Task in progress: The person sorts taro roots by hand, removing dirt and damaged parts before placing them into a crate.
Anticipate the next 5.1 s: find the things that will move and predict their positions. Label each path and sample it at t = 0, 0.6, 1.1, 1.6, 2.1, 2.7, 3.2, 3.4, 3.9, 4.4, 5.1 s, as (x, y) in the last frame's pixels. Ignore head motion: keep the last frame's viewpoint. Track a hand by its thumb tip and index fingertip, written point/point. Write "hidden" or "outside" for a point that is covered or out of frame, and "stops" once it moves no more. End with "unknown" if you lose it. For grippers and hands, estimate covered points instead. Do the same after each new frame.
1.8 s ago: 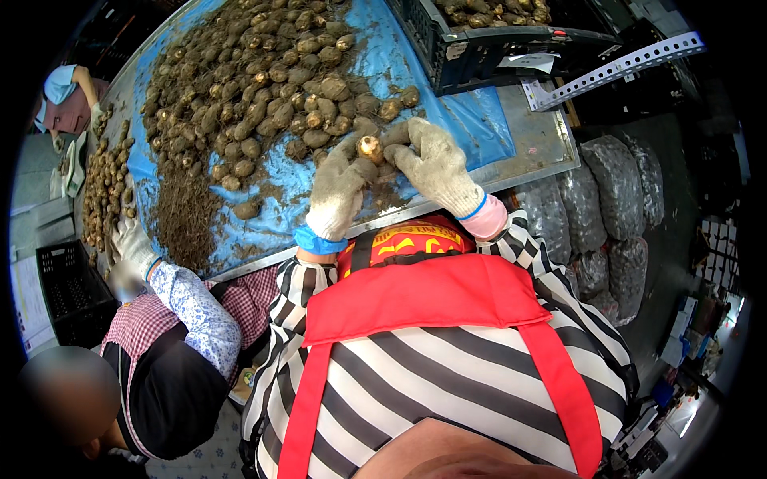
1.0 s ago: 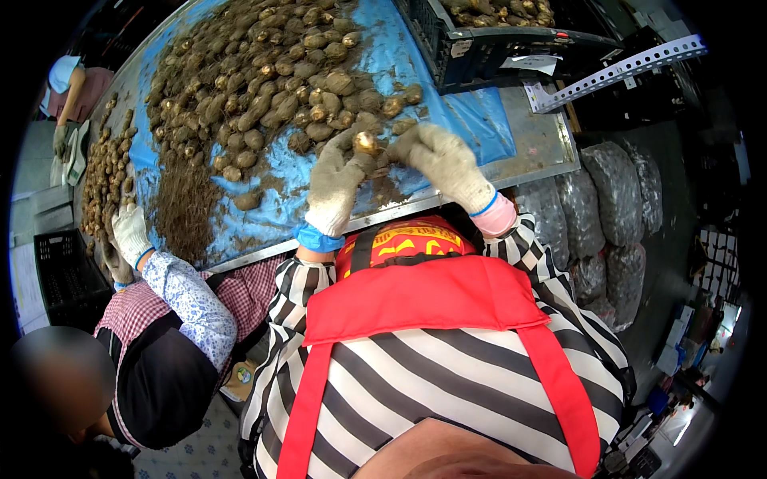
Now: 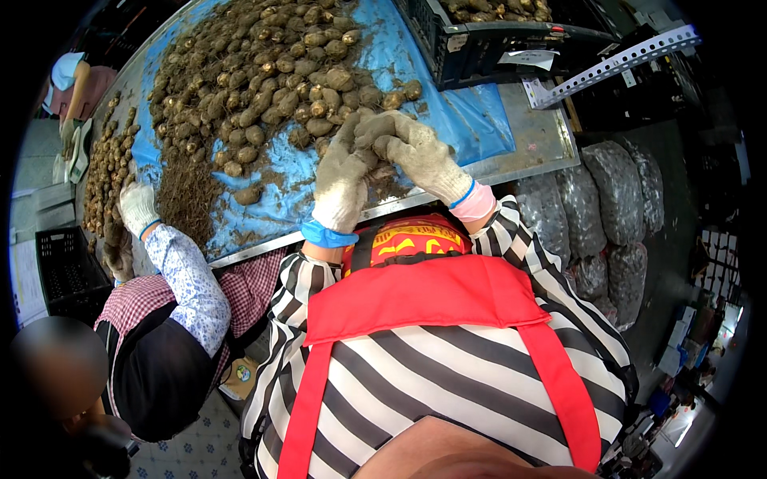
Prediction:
left hand: (372, 148)/(361, 115) (370, 144)/(354, 116) (372, 158)/(358, 120) (371, 152)/(365, 133) (372, 157)/(367, 137) (374, 155)/(370, 127) (378, 152)/(368, 123) (375, 155)/(369, 116) (369, 155)/(373, 128) (348, 150)/(373, 136) (352, 138)/(369, 123)
right hand: (379, 144)/(366, 142) (419, 110)/(403, 100) (382, 149)/(375, 140) (410, 124)/(403, 119) (375, 144)/(372, 139) (397, 138)/(385, 129) (379, 133)/(371, 123) (400, 117)/(392, 101) (384, 129)/(382, 124) (375, 152)/(362, 134) (371, 152)/(359, 129)

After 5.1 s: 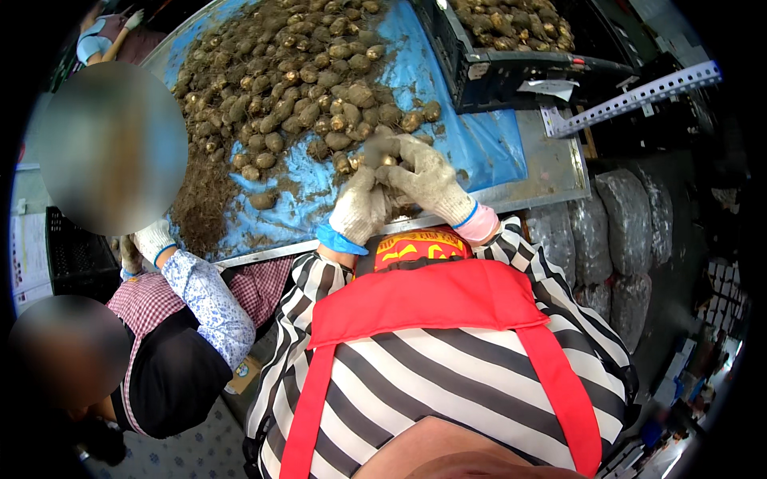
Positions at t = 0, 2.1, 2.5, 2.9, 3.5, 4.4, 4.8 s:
left hand: (368, 157)/(387, 142) (247, 143)/(254, 129) (259, 143)/(266, 128) (313, 196)/(314, 191) (320, 198)/(321, 199) (318, 201)/(316, 199) (315, 200)/(315, 198)
right hand: (385, 173)/(376, 149) (435, 129)/(428, 127) (437, 127)/(431, 105) (430, 127)/(425, 106) stops

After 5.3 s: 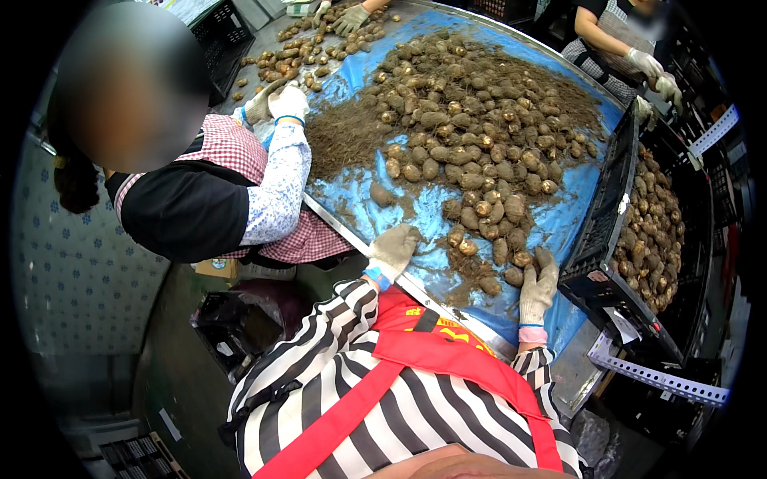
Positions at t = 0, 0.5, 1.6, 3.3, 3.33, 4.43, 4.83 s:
large brown taro root: hidden (534, 250) (508, 248) (500, 253) (500, 253) (497, 247) (505, 261)
left hand: (412, 234)/(413, 234) (440, 232)/(453, 222) (507, 255)/(510, 236) (493, 259)/(497, 237) (493, 260)/(499, 238) (495, 260)/(496, 232) (503, 270)/(506, 241)
right hand: (532, 267)/(538, 253) (552, 256)/(548, 238) (518, 260)/(520, 238) (514, 258)/(511, 249) (516, 257)/(512, 250) (509, 256)/(507, 248) (525, 255)/(519, 249)

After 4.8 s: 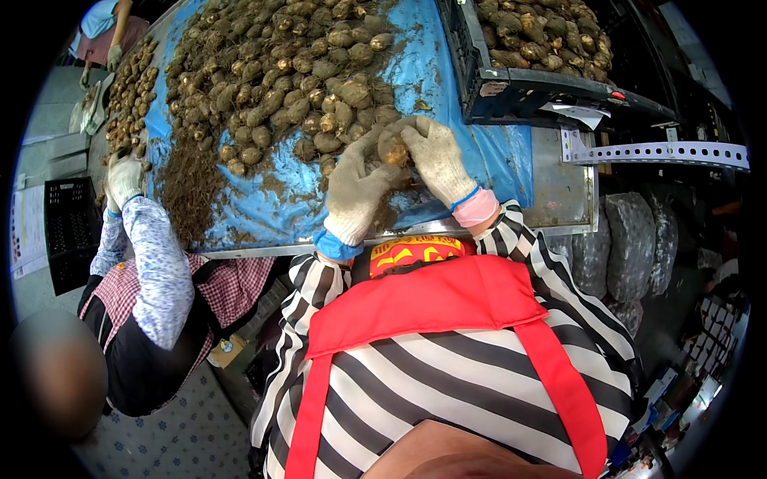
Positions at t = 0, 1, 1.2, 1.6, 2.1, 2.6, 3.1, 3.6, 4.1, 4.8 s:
large brown taro root: (393, 148) (387, 153) (386, 161) (405, 164) (391, 160) (407, 157) (391, 164) (388, 162) (383, 161) (394, 169)
left hand: (392, 164)/(375, 132) (377, 165)/(402, 142) (378, 166)/(406, 157) (408, 174)/(417, 163) (379, 163)/(412, 164) (392, 165)/(418, 160) (379, 178)/(412, 171) (363, 156)/(404, 155) (360, 159)/(397, 151) (371, 164)/(397, 153)
right hand: (404, 129)/(396, 127) (408, 142)/(387, 122) (393, 159)/(376, 143) (401, 125)/(389, 123) (394, 161)/(378, 139) (407, 135)/(391, 136) (390, 159)/(378, 147) (401, 147)/(379, 139) (392, 167)/(370, 141) (402, 136)/(386, 142)

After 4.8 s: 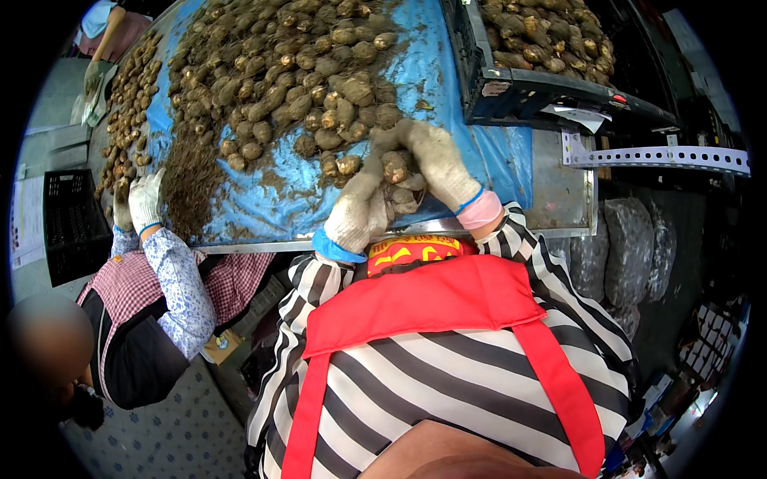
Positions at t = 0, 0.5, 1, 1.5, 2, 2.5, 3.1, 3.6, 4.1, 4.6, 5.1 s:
large brown taro root: (394, 166) (388, 143) (389, 154) (381, 154) (379, 147) (387, 151) (385, 152) (390, 149) (400, 133) (390, 156) (398, 160)
left hand: (372, 161)/(398, 150) (377, 162)/(396, 156) (377, 162)/(402, 149) (386, 161)/(384, 157) (381, 158)/(393, 135) (371, 158)/(397, 145) (365, 155)/(400, 146) (375, 156)/(405, 154) (373, 156)/(403, 160) (370, 158)/(400, 149) (386, 161)/(411, 156)
right hand: (404, 134)/(387, 140) (391, 145)/(373, 126) (402, 133)/(389, 132) (387, 150)/(375, 138) (411, 125)/(406, 125) (400, 133)/(386, 126) (399, 137)/(394, 126) (397, 141)/(384, 129) (413, 120)/(387, 119) (417, 130)/(403, 122) (421, 143)/(411, 134)

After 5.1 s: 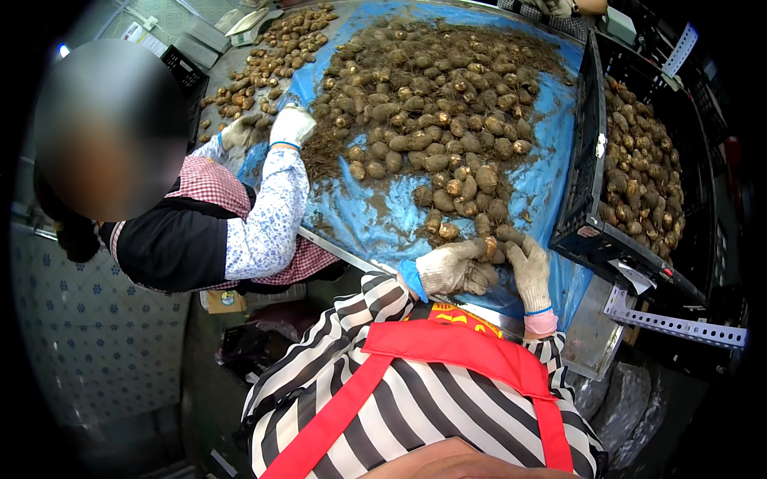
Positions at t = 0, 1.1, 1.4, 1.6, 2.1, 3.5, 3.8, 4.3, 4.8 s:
round taro root with pale patch: hidden hidden (505, 233) (505, 233) (485, 245) (482, 233) (487, 235) (478, 227) (476, 222)
left hand: (479, 243)/(497, 250) (338, 55)/(358, 41) (431, 202)/(446, 190) (424, 212)/(442, 211) (469, 244)/(477, 238) (481, 241)/(479, 205) (485, 246)/(482, 212) (470, 234)/(471, 207) (474, 226)/(473, 209)
right hand: (509, 244)/(505, 233) (512, 246)/(504, 236) (532, 246)/(529, 235) (518, 249)/(525, 232) (502, 238)/(505, 225) (491, 233)/(491, 217) (501, 227)/(496, 223) (491, 238)/(493, 228) (488, 243)/(493, 228)

